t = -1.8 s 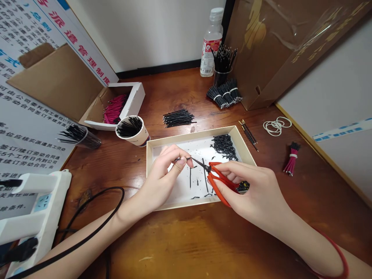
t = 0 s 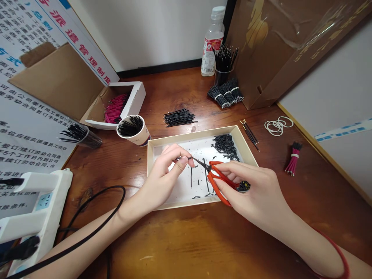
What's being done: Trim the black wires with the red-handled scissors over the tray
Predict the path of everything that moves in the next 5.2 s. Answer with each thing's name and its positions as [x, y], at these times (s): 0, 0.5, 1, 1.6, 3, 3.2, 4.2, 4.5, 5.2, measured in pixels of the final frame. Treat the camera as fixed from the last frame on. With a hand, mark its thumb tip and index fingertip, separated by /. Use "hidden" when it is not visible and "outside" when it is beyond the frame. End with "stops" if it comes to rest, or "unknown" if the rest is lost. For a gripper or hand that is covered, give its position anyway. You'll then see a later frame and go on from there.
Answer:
left hand: [190, 155]/[192, 169] [189, 155]/[192, 169] [189, 155]/[192, 169] [189, 157]/[192, 171] [189, 158]/[190, 159] stops

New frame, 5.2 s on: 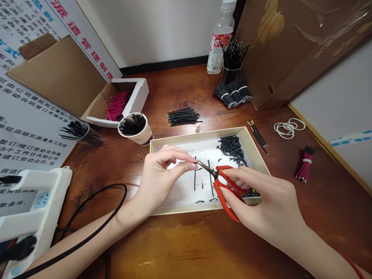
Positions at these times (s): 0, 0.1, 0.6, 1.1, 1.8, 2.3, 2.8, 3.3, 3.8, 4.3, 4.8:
right hand: [225, 182]/[221, 179] [224, 181]/[221, 179] [227, 180]/[226, 184] [225, 182]/[221, 180] [224, 182]/[222, 181] [225, 182]/[220, 179] [228, 180]/[228, 182] [223, 181]/[219, 180] stops

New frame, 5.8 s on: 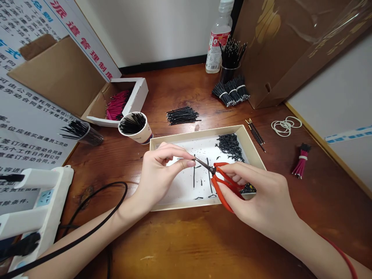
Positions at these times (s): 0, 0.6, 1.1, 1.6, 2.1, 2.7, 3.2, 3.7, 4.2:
red-handled scissors: [221, 179] [225, 175] [216, 157] [232, 164] [233, 164] [218, 155] [205, 161] [218, 162] [223, 175]
short black wire: [187, 159] [187, 159] [190, 164] [183, 168] [183, 169] [177, 148] [174, 155] [177, 154] hidden
short black wire: [209, 177] [209, 177] [209, 177] [209, 177] [209, 177] [209, 177] [214, 180] [194, 170] [179, 157]
left hand: [194, 161]/[195, 161] [194, 161]/[194, 160] [202, 166]/[197, 165] [199, 162]/[200, 169] [199, 164]/[199, 168] [183, 143]/[183, 160] [197, 156]/[190, 153] [202, 160]/[199, 162] [194, 156]/[194, 154]
right hand: [221, 178]/[218, 177] [225, 173]/[222, 175] [197, 159]/[209, 157] [213, 164]/[216, 165] [214, 169]/[217, 163] [209, 159]/[217, 158] [209, 166]/[210, 165] [191, 168]/[209, 162] [220, 176]/[219, 176]

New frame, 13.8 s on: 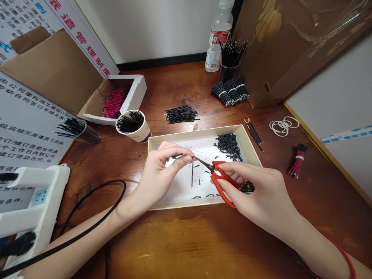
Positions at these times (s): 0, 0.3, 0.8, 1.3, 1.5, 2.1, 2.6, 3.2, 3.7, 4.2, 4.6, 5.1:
left hand: [192, 156]/[197, 160] [192, 156]/[197, 161] [192, 155]/[196, 163] [192, 156]/[196, 162] [192, 155]/[196, 162] [192, 155]/[196, 165] [192, 155]/[195, 166] [192, 155]/[197, 165] [192, 155]/[196, 167] stops

